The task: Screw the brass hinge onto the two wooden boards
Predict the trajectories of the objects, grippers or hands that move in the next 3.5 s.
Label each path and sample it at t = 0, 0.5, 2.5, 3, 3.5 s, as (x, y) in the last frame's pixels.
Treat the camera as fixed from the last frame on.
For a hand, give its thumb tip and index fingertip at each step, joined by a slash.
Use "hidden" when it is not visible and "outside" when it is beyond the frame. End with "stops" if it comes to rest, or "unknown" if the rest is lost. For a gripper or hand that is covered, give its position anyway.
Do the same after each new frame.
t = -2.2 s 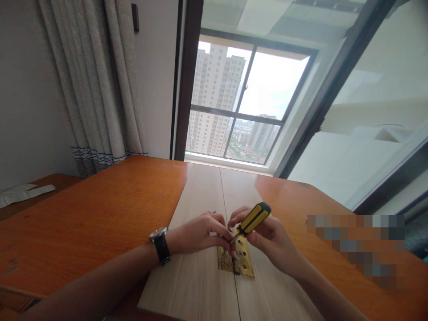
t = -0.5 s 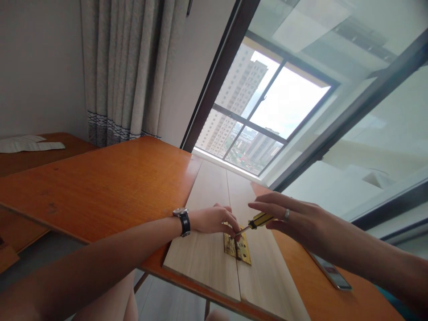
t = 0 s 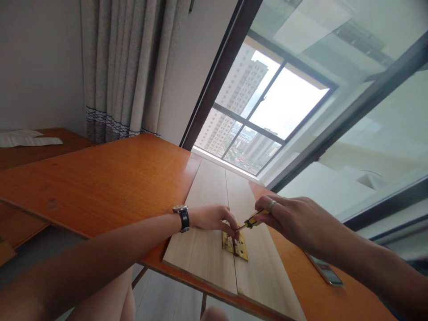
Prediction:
yellow and black screwdriver: (253, 221) (252, 223) hidden (251, 226) (262, 218)
left hand: (241, 237)/(242, 244) (237, 236)/(241, 242) (236, 233)/(241, 242) (236, 234)/(241, 243) (226, 205)/(228, 211)

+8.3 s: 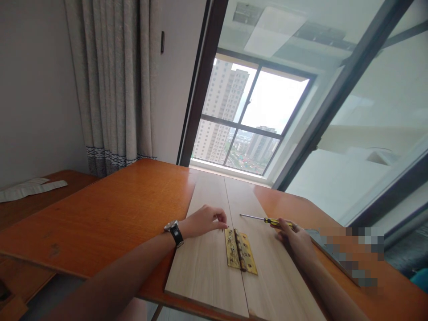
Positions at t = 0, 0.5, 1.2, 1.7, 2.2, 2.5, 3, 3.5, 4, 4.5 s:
yellow and black screwdriver: (269, 221) (270, 221) (269, 220) (279, 228) (276, 243) (276, 243) (268, 241) (257, 234) (252, 228) (250, 229)
small metal screw: (226, 226) (237, 246) (236, 256) (232, 255) (234, 255) (234, 256) (235, 255) (233, 255) (235, 249) (236, 250)
left hand: (227, 228)/(224, 226) (238, 250)/(238, 250) (236, 259)/(236, 261) (232, 263)/(238, 245) (232, 263)/(242, 241) (233, 264)/(241, 249) (234, 263)/(238, 259) (233, 263)/(237, 260) (248, 254)/(247, 259) (246, 259)/(248, 260)
right hand: (277, 220)/(274, 224) (277, 218)/(273, 224) (277, 218)/(275, 223) (294, 229)/(291, 227) (291, 240)/(287, 235) (290, 240)/(286, 236) (280, 239)/(274, 237) (258, 232)/(262, 231) (251, 219)/(243, 201) (252, 219)/(250, 214)

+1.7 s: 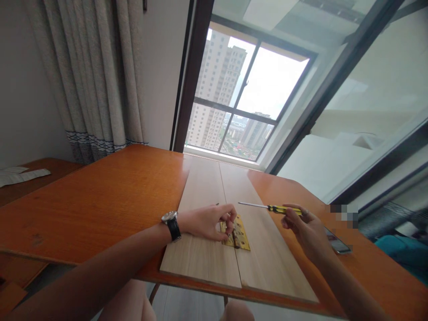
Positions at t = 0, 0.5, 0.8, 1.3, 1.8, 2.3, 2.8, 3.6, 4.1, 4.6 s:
yellow and black screwdriver: (271, 209) (268, 223) (269, 222) (262, 221) (252, 215) (246, 209) (244, 211) (242, 209) (243, 209) (245, 212)
left hand: (226, 242)/(231, 226) (226, 242)/(236, 222) (227, 243)/(234, 230) (227, 242)/(232, 238) (227, 242)/(231, 239) (241, 233)/(240, 238) (240, 238)/(241, 239) (239, 237)/(240, 241) (240, 237)/(241, 242) (242, 238)/(241, 246)
right hand: (285, 209)/(282, 207) (283, 219)/(279, 215) (283, 219)/(278, 215) (274, 219)/(268, 217) (253, 213)/(257, 211) (246, 200)/(238, 184) (248, 200)/(245, 196) (246, 198)/(240, 185) (243, 196)/(243, 187) (248, 199)/(249, 195)

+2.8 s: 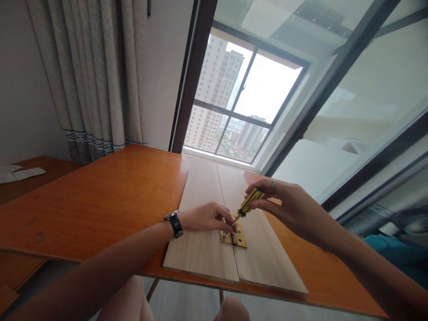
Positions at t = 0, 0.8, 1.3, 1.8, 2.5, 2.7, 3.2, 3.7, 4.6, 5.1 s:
left hand: (239, 236)/(240, 237) (238, 235)/(239, 238) (239, 235)/(240, 239) (241, 235)/(240, 243) (242, 234)/(239, 245) (243, 234)/(242, 245) (243, 235)/(241, 245) (242, 236)/(242, 246) (240, 236)/(238, 239) (238, 239)/(237, 240)
right hand: (247, 200)/(245, 196) (246, 198)/(240, 186) (244, 196)/(243, 187) (248, 199)/(248, 195) (252, 201)/(242, 186) (252, 194)/(250, 193) (255, 198)/(245, 193) (253, 205)/(237, 196) (250, 209)/(239, 195) (244, 206)/(234, 192)

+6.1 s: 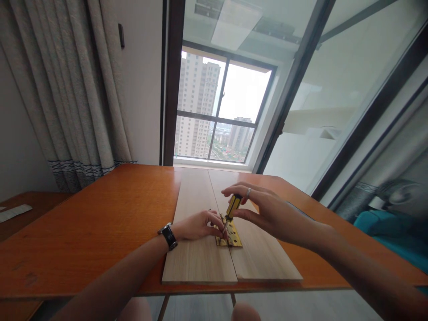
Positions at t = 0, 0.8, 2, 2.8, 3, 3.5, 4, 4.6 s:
right hand: (230, 210)/(225, 200) (234, 204)/(232, 204) (233, 205)/(232, 202) (234, 211)/(226, 209) (232, 212)/(229, 205) (231, 210)/(230, 204) (232, 213)/(235, 206) (228, 215)/(226, 203)

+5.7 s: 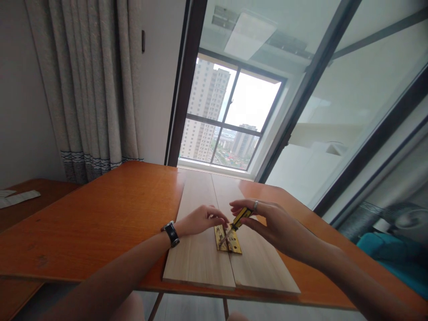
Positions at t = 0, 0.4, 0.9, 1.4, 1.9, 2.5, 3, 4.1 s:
yellow and black screwdriver: (237, 223) (236, 226) (234, 225) (235, 224) (249, 197) (243, 199) (250, 198) (255, 197)
small metal screw: hidden hidden hidden hidden hidden (215, 214) (231, 220) (232, 225)
left hand: (225, 223)/(228, 226) (213, 217)/(216, 217) (213, 223)/(215, 221) (211, 221)/(213, 221) (209, 218)/(214, 219) (214, 209)/(217, 211) (229, 217)/(233, 221) (229, 222)/(230, 216)
right hand: (238, 220)/(229, 210) (238, 224)/(235, 219) (236, 223)/(234, 215) (235, 220)/(233, 215) (256, 185)/(254, 183) (250, 192)/(249, 193) (256, 191)/(255, 193) (265, 187)/(260, 184)

